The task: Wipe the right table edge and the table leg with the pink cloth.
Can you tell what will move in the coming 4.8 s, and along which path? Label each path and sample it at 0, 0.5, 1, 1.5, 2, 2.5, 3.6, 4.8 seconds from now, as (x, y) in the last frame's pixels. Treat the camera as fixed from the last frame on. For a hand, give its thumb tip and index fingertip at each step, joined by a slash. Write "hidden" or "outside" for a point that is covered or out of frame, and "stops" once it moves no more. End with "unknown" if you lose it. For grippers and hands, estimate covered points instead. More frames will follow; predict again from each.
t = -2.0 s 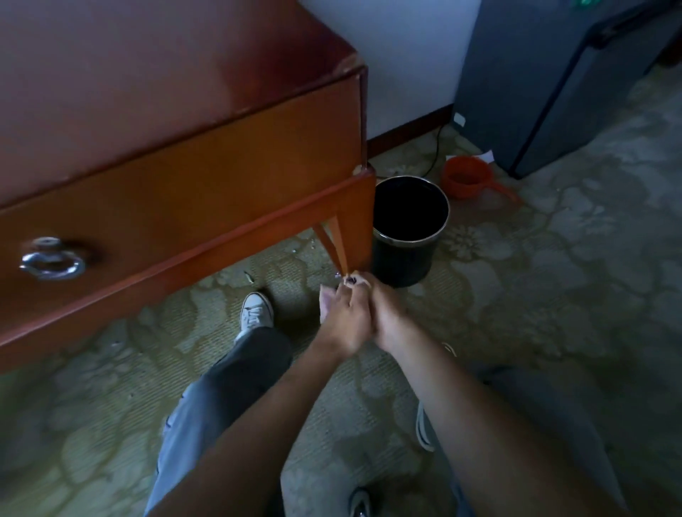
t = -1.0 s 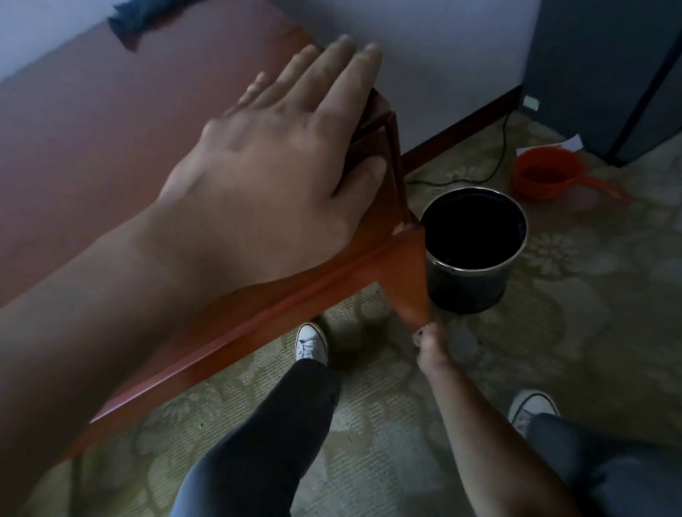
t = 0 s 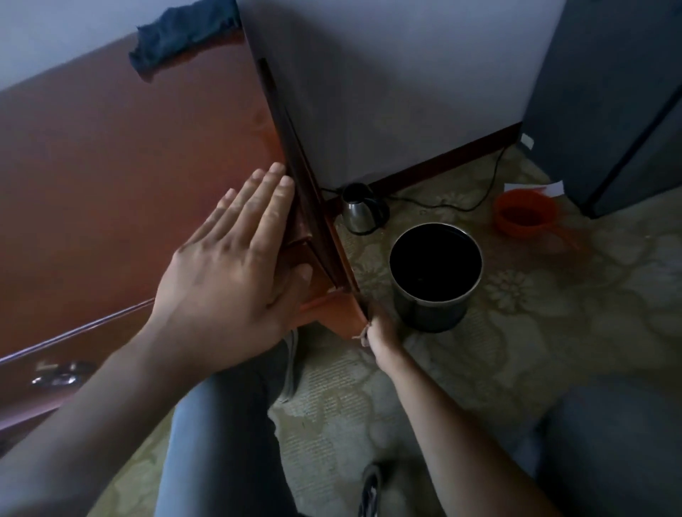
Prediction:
pink cloth: (364, 335) (314, 258) (301, 230) (333, 270) (275, 186) (305, 138) hidden hidden
left hand: (302, 263)/(280, 175) (297, 258)/(293, 179) (253, 106)/(243, 89) (255, 93)/(245, 72) (257, 102)/(244, 75) (252, 98)/(242, 71) (243, 59)/(237, 32) (242, 56)/(233, 31)
right hand: (367, 301)/(358, 315) (321, 219)/(310, 195) (299, 177)/(296, 140) (317, 219)/(312, 176) (271, 127)/(268, 98) (282, 135)/(285, 126) (265, 74)/(264, 60) (268, 43)/(263, 58)

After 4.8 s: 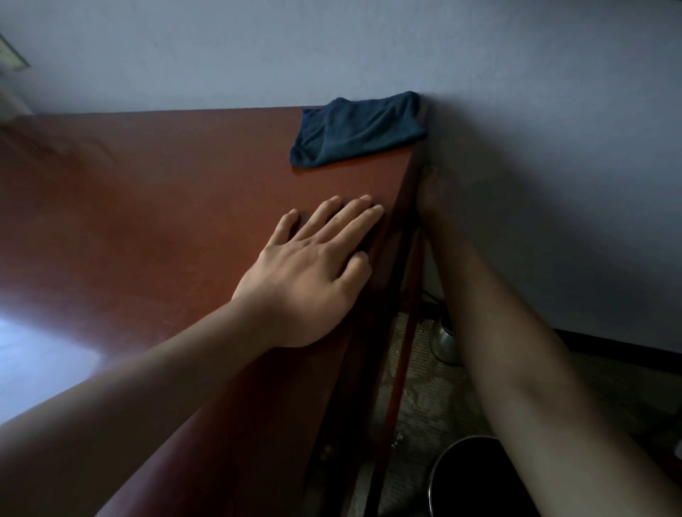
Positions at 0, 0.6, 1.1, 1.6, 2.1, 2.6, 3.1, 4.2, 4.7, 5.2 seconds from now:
pink cloth: hidden hidden hidden outside outside outside outside (342, 470) outside (386, 305)
left hand: (363, 246)/(379, 195) (362, 249)/(378, 197) (362, 252)/(372, 208) outside/(314, 369) outside/(358, 457) outside outside outside/(354, 510) outside/(341, 344) (379, 314)/(373, 215)

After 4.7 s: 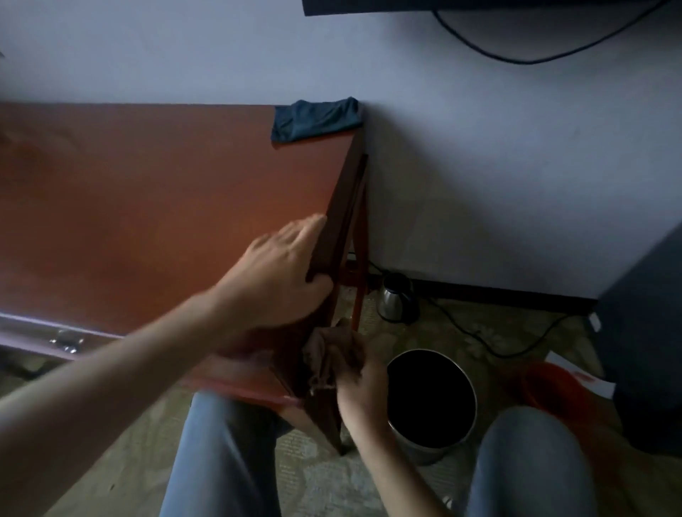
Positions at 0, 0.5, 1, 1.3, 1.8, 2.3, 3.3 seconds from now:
pink cloth: (326, 354) (342, 236) (366, 165) (367, 196) hidden hidden (375, 243)
left hand: (328, 278)/(322, 213) (340, 215)/(333, 164) (341, 208)/(333, 159) (382, 191)/(372, 162) (369, 227)/(367, 192) (363, 235)/(362, 197) (375, 208)/(352, 191)
right hand: (331, 351)/(333, 336) (348, 237)/(343, 243) (363, 167)/(361, 171) (375, 179)/(372, 187) (356, 213)/(351, 211) (370, 260)/(359, 253) (381, 228)/(380, 231)

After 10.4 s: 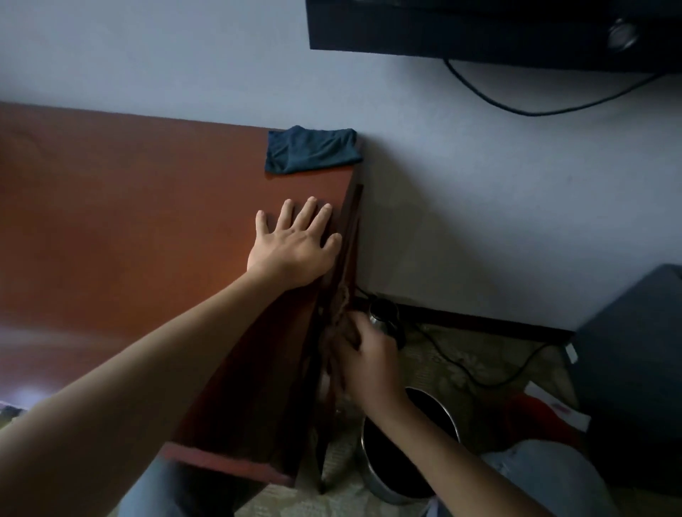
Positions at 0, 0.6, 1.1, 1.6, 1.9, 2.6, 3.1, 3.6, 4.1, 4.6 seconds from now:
pink cloth: (337, 336) (284, 330) (27, 367) (74, 374) (122, 344) (143, 367) (92, 403) (222, 288) (264, 261) (265, 260)
left hand: (336, 233)/(327, 202) (280, 306)/(302, 351) (39, 315)/(36, 328) (37, 314)/(61, 298) (80, 325)/(122, 272) (68, 438)/(137, 347) outside/(27, 338) (188, 169)/(191, 173) (245, 195)/(261, 184) (287, 158)/(302, 137)
right hand: (332, 334)/(332, 328) (301, 287)/(300, 326) (96, 317)/(109, 317) (134, 317)/(148, 311) (168, 253)/(193, 268) (171, 358)/(190, 330) (163, 381)/(188, 411) (285, 173)/(299, 186) (278, 187)/(298, 180) (314, 170)/(330, 158)

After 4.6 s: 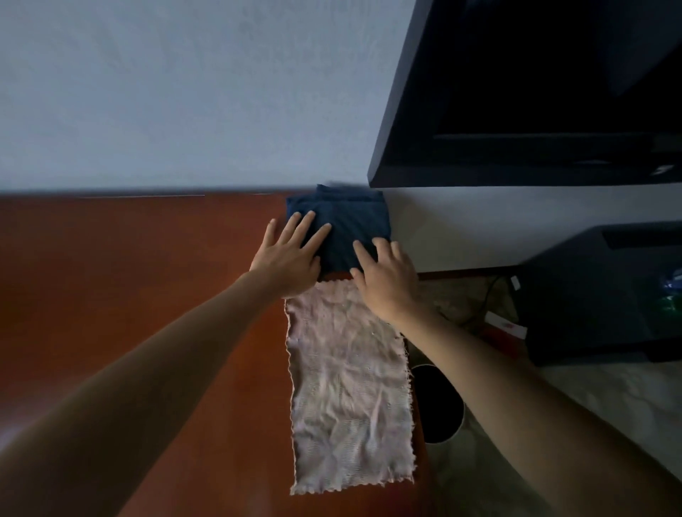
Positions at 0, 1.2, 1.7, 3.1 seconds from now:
pink cloth: (348, 386) (346, 377) (353, 385) (343, 330)
left hand: (320, 254)/(325, 219) (308, 494)/(304, 508) (325, 499)/(309, 505) (336, 353)/(332, 314)
right hand: (355, 267)/(362, 240) (404, 460)/(424, 462) (418, 472)/(420, 474) (365, 357)/(361, 323)

